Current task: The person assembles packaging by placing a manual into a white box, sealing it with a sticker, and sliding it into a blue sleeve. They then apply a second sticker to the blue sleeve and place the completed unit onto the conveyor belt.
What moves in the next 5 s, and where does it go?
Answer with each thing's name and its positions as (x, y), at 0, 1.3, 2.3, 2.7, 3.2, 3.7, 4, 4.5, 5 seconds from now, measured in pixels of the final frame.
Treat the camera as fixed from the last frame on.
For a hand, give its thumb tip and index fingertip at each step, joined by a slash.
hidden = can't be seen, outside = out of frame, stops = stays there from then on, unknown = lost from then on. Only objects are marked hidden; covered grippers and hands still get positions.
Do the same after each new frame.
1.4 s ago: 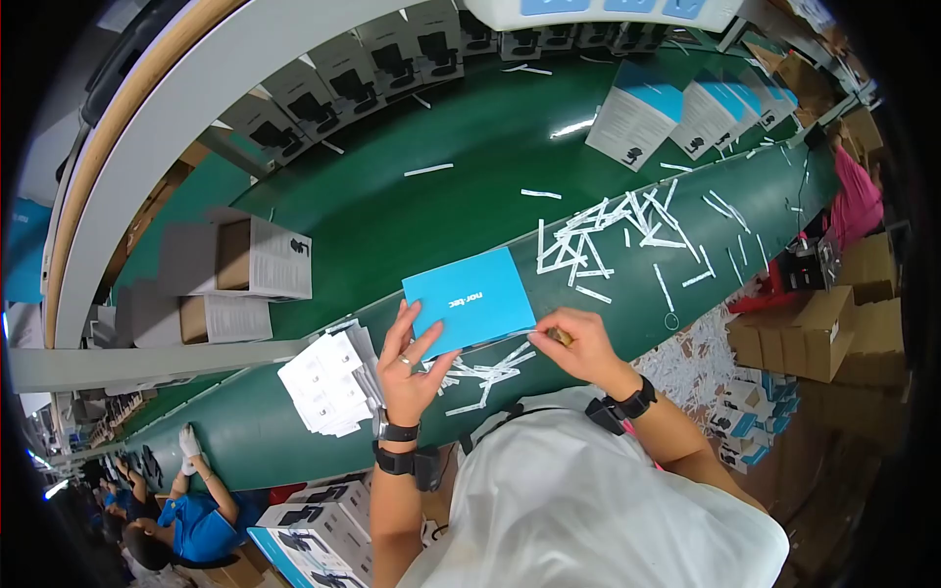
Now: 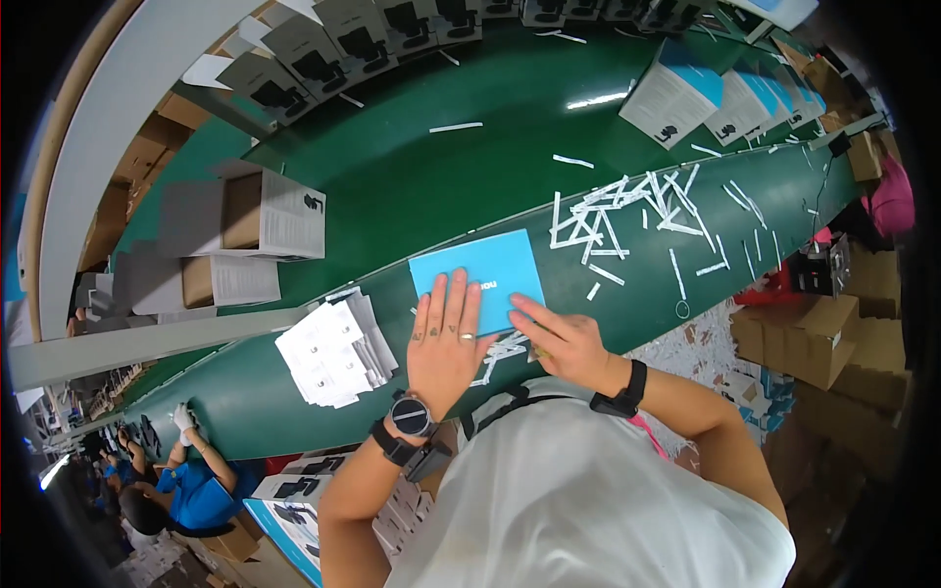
white product box with blue lid: (478, 287) (511, 175) (601, 112) stops
white product box with blue lid: (265, 213) (248, 233) (511, 309) (511, 309) (511, 309) (511, 309) (506, 299) stops
small yellow-handled knife: (535, 354) hidden (723, 583) (771, 574) (718, 366) (600, 362) (562, 359) (589, 280) (568, 297)
folded white paper manual: hidden hidden hidden (312, 347) (311, 369) (443, 311) hidden hidden hidden
left hand: (491, 337)/(473, 283) (340, 209)/(320, 193) (448, 394)/(442, 385) (347, 340)/(330, 333) (289, 379)/(294, 389) (443, 336)/(420, 325) (468, 335)/(436, 299) (516, 347)/(532, 309) (517, 347)/(528, 313)
right hand: (539, 340)/(514, 316) (548, 187)/(546, 143) (694, 578)/outside (750, 557)/(741, 579) (690, 375)/(691, 379) (604, 312)/(603, 324) (545, 358)/(539, 316) (577, 274)/(582, 270) (551, 290)/(559, 287)

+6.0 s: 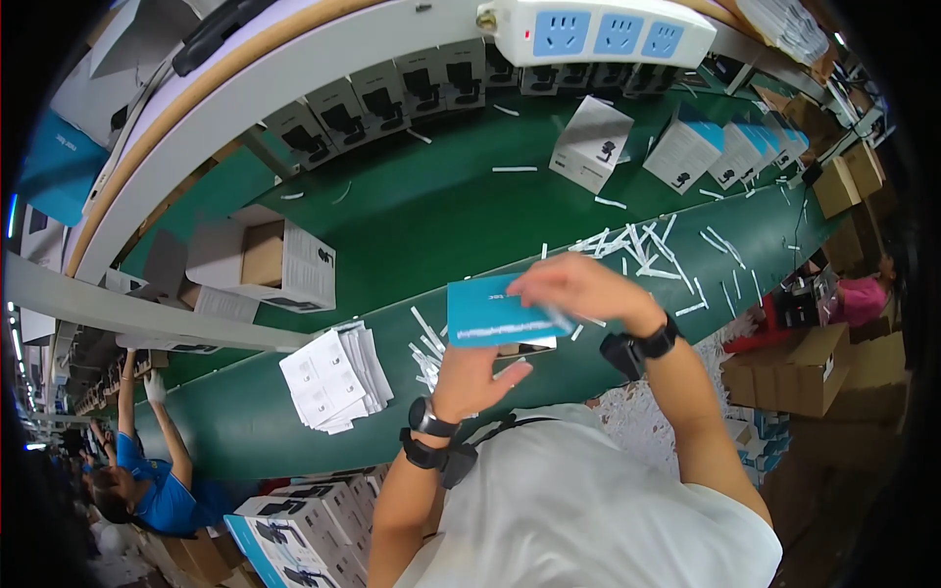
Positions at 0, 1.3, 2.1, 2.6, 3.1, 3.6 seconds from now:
white product box with blue lid: (503, 312) (482, 312) (503, 304) (521, 305) (510, 322) (554, 148)
white product box with blue lid: (279, 262) (279, 262) (279, 262) (279, 262) (279, 262) (309, 255)
small yellow-handled knife: hidden (605, 302) (565, 348) (537, 342) hidden hidden
left hand: (523, 365)/(519, 327) (480, 353)/(456, 310) (478, 367)/(481, 327) (494, 362)/(486, 311) (453, 380)/(461, 322) (308, 264)/(284, 243)
right hand: (530, 296)/(513, 290) (581, 308)/(585, 269) (542, 355)/(533, 333) (517, 357)/(516, 310) (505, 372)/(497, 312) (525, 190)/(547, 160)

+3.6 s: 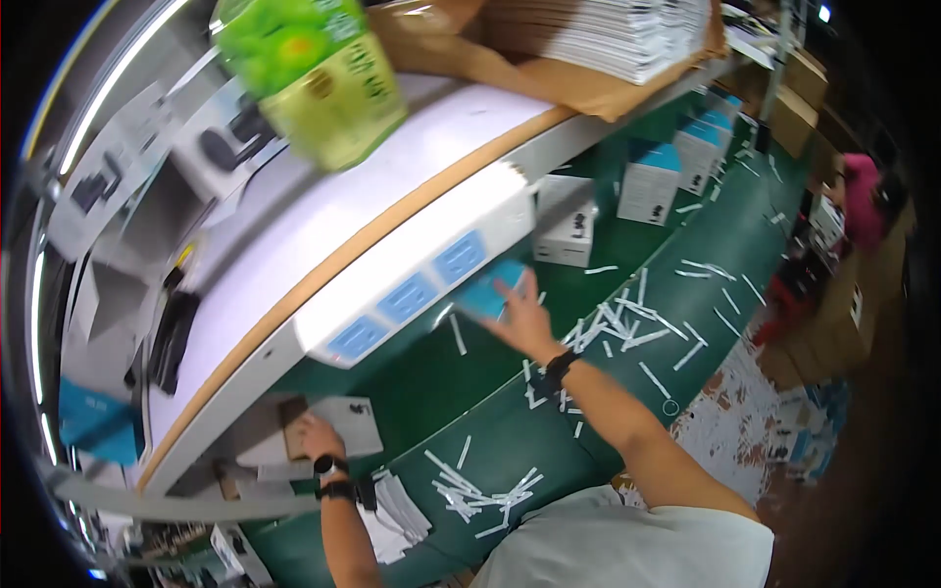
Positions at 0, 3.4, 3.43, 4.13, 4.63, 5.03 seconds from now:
white product box with blue lid: (326, 429) (457, 460) (456, 459) (465, 460) (454, 456) (456, 456)
small yellow-handled knife: hidden hidden hidden (508, 429) (455, 470) (410, 502)
left hand: (330, 430)/(304, 416) (455, 493)/(421, 475) (453, 492)/(416, 477) (490, 493)/(472, 466) (488, 494)/(475, 480) (493, 500)/(482, 484)
right hand: (488, 323)/(500, 284) (493, 498)/(474, 464) (494, 498)/(474, 465) (493, 430)/(499, 426) (422, 474)/(427, 468) (402, 502)/(397, 485)

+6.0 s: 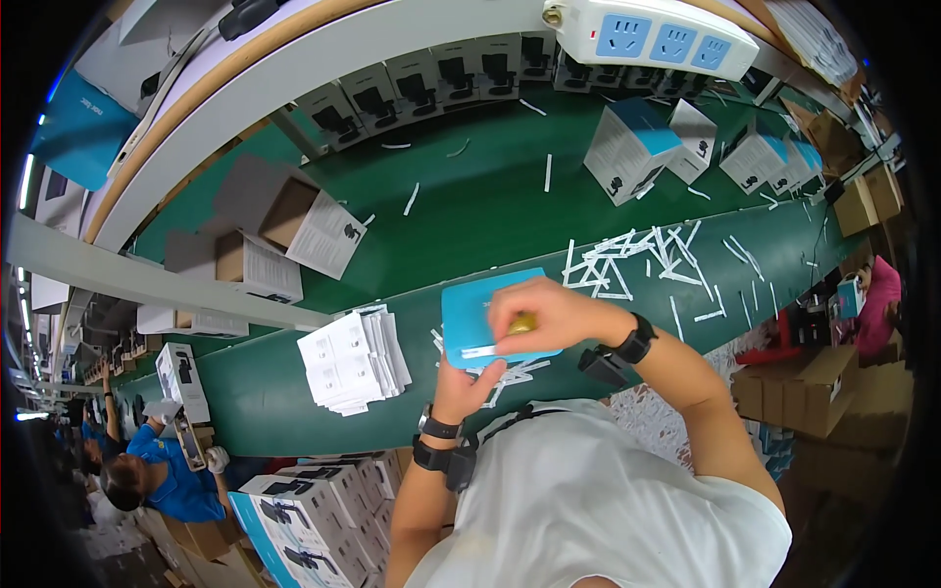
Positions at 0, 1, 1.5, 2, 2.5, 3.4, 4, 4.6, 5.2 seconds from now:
white product box with blue lid: (498, 316) (470, 316) (465, 316) (466, 320) (452, 325) (451, 297) (563, 155) stops
white product box with blue lid: (309, 225) (309, 225) (309, 225) (309, 225) (309, 225) (309, 225) (330, 218) (504, 306) (480, 310)
folded white paper manual: hidden hidden hidden hidden hidden hidden hidden (298, 368) (310, 348)
left hand: (501, 364)/(490, 335) (462, 375)/(457, 340) (478, 370)/(468, 320) (462, 366)/(428, 291) (360, 262)/(336, 220) (446, 339)/(433, 281) (350, 242)/(351, 227) (418, 366)/(415, 366) (301, 364)/(298, 361)
right hand: (509, 341)/(513, 326) (527, 358)/(518, 339) (517, 362)/(508, 350) (494, 363)/(477, 300) (490, 364)/(476, 306) (500, 331)/(495, 271) (616, 208)/(625, 193) (577, 325)/(575, 330) (564, 360)/(564, 375)

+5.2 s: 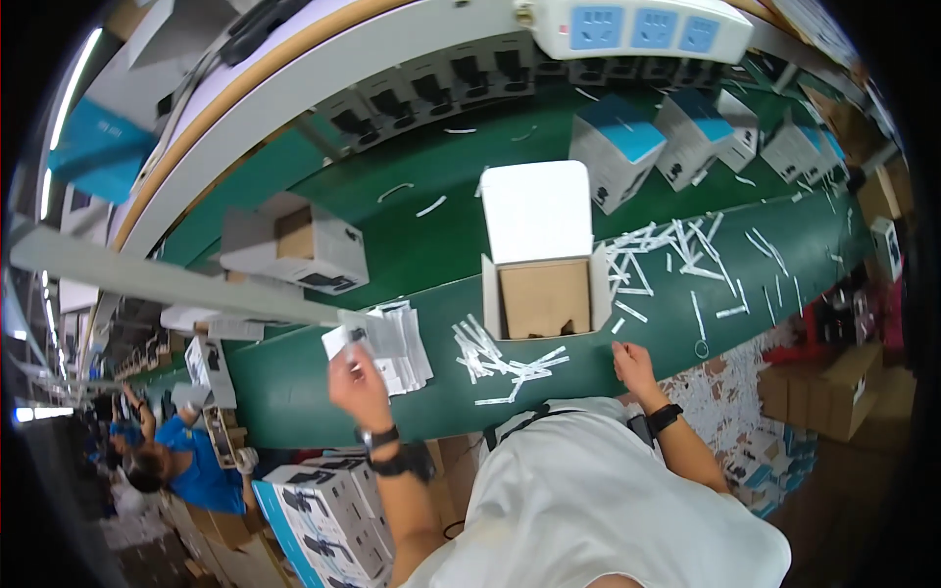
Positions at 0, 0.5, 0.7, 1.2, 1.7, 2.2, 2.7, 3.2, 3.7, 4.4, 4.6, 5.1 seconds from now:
white product box with blue lid: (545, 294) (545, 294) (542, 294) (545, 289) (548, 291) (545, 287) (553, 289) (554, 302) (565, 298) (565, 291) (564, 300) (574, 286)
small yellow-handled knife: hidden hidden (611, 374) (607, 319) (616, 283) (618, 247) (618, 211) (557, 310) hidden hidden hidden (607, 309)
folded white paper manual: (368, 334) (493, 298) hidden hidden hidden hidden hidden hidden hidden hidden hidden hidden
left hand: (356, 351)/(353, 348) (489, 318)/(464, 283) (496, 329)/(469, 296) (554, 342)/(560, 298) (557, 343)/(561, 300) (561, 342)/(560, 320) (569, 347)/(565, 302) (550, 353)/(545, 329) (549, 342)/(507, 293) (538, 352)/(545, 303) (558, 359)/(569, 313) (558, 337)/(541, 262)
right hand: (612, 345)/(613, 359) (598, 357)/(600, 366) (597, 372)/(600, 388) (590, 321)/(586, 298) (602, 278)/(610, 277) (502, 284)/(516, 274) (636, 161)/(595, 187) (539, 325)/(545, 309) (646, 227)/(643, 230) (596, 340)/(591, 321) (598, 359)/(588, 339) (578, 342)/(574, 278)

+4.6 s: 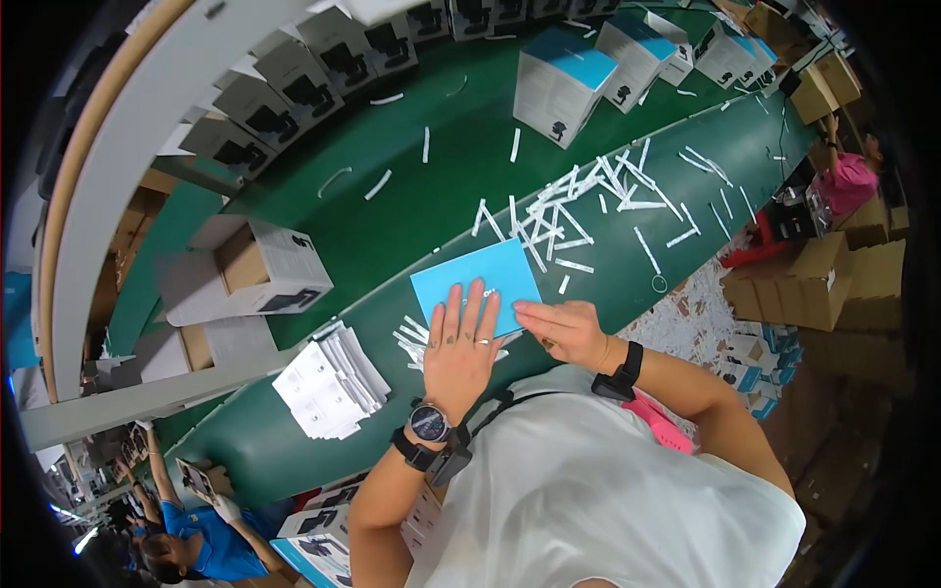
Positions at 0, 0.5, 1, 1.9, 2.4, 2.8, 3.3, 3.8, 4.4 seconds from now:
white product box with blue lid: (476, 293) (479, 276) (520, 103) (505, 119) stops
white product box with blue lid: (262, 268) (262, 268) (259, 275) (504, 292) (460, 309) (460, 309) (460, 309) (447, 311) (447, 309)
small yellow-handled knife: hidden (533, 278) (529, 127) (570, 247) (586, 311) (573, 306) (563, 296) (526, 317) (488, 299)
left hand: (497, 340)/(493, 294) (490, 320)/(449, 252) (256, 301)/(248, 277) (349, 371)/(306, 378) (315, 383)/(308, 376) (294, 395)/(286, 395) (447, 371)/(405, 350) (478, 357)/(465, 318) (478, 352)/(471, 322)
right hand: (539, 330)/(520, 316) (513, 318)/(490, 256) (496, 140)/(520, 93) (546, 250)/(553, 248) (566, 285)/(558, 269) (557, 306)/(547, 299) (545, 302)/(537, 298) (507, 326)/(495, 311) (465, 305)/(478, 293)

